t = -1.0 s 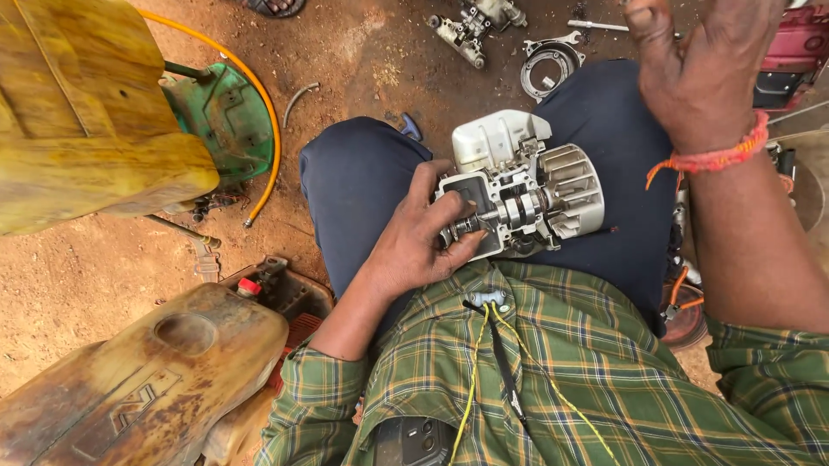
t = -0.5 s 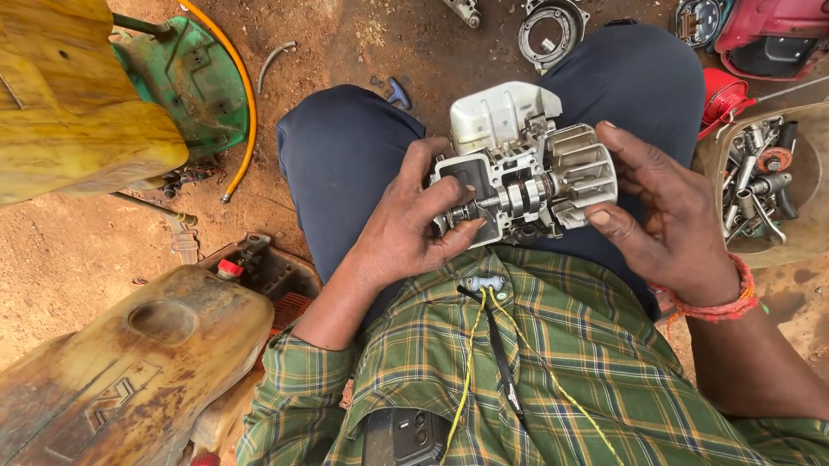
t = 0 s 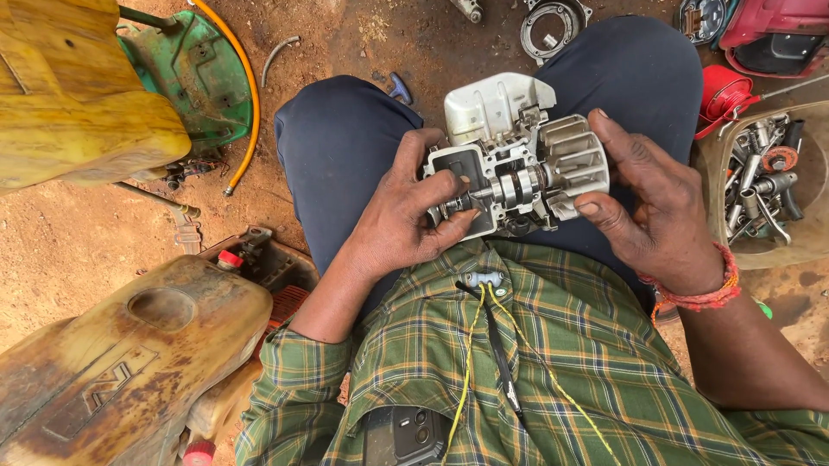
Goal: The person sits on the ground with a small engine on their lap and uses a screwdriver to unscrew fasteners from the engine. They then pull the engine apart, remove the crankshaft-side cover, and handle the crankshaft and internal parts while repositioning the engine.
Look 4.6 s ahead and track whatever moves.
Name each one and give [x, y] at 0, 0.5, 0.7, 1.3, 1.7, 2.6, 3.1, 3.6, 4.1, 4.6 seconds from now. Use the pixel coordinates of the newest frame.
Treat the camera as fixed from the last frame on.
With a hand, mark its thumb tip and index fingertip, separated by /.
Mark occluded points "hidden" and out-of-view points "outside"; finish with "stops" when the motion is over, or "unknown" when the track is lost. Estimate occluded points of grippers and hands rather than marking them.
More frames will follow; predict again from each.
right hand: [573, 204]/[596, 115] [572, 205]/[592, 115] [573, 205]/[594, 115] [691, 132]/[702, 72] [688, 165]/[651, 151] [628, 450]/[605, 447] [640, 182]/[666, 139] [587, 182]/[606, 108] [579, 188]/[591, 116] [573, 182]/[581, 119]

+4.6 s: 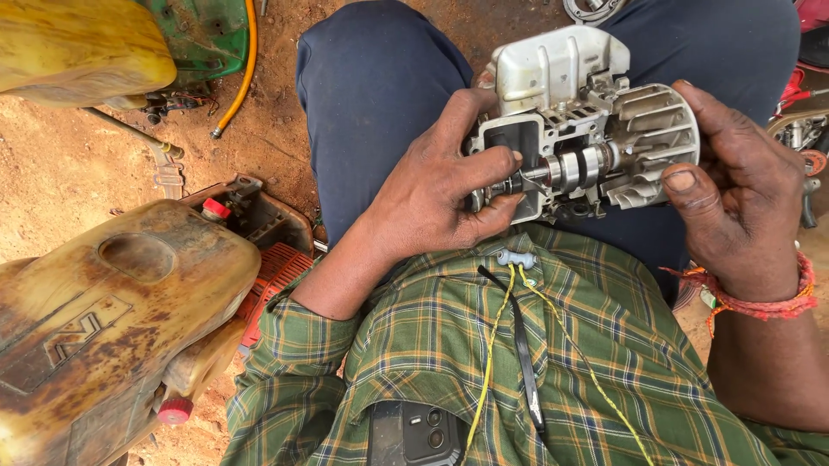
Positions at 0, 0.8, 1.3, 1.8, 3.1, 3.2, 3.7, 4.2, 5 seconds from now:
small silver engine with finned flywheel: [578, 127] [579, 127] [577, 128] [569, 134] [573, 133] [574, 133] [575, 135] [550, 148] [522, 106]
left hand: [518, 201]/[511, 172] [520, 199]/[513, 168] [520, 202]/[514, 177] [520, 206]/[507, 173] [518, 254]/[505, 119] [519, 259]/[504, 112] [505, 246]/[504, 103] [522, 261]/[538, 106] [525, 214]/[636, 60]
right hand: [664, 166]/[682, 91] [684, 176]/[707, 83] [643, 189]/[697, 127] [535, 215]/[527, 187] [528, 204]/[535, 174] [529, 200]/[539, 172] [531, 200]/[533, 176] [556, 209]/[557, 173] [549, 164]/[587, 110]

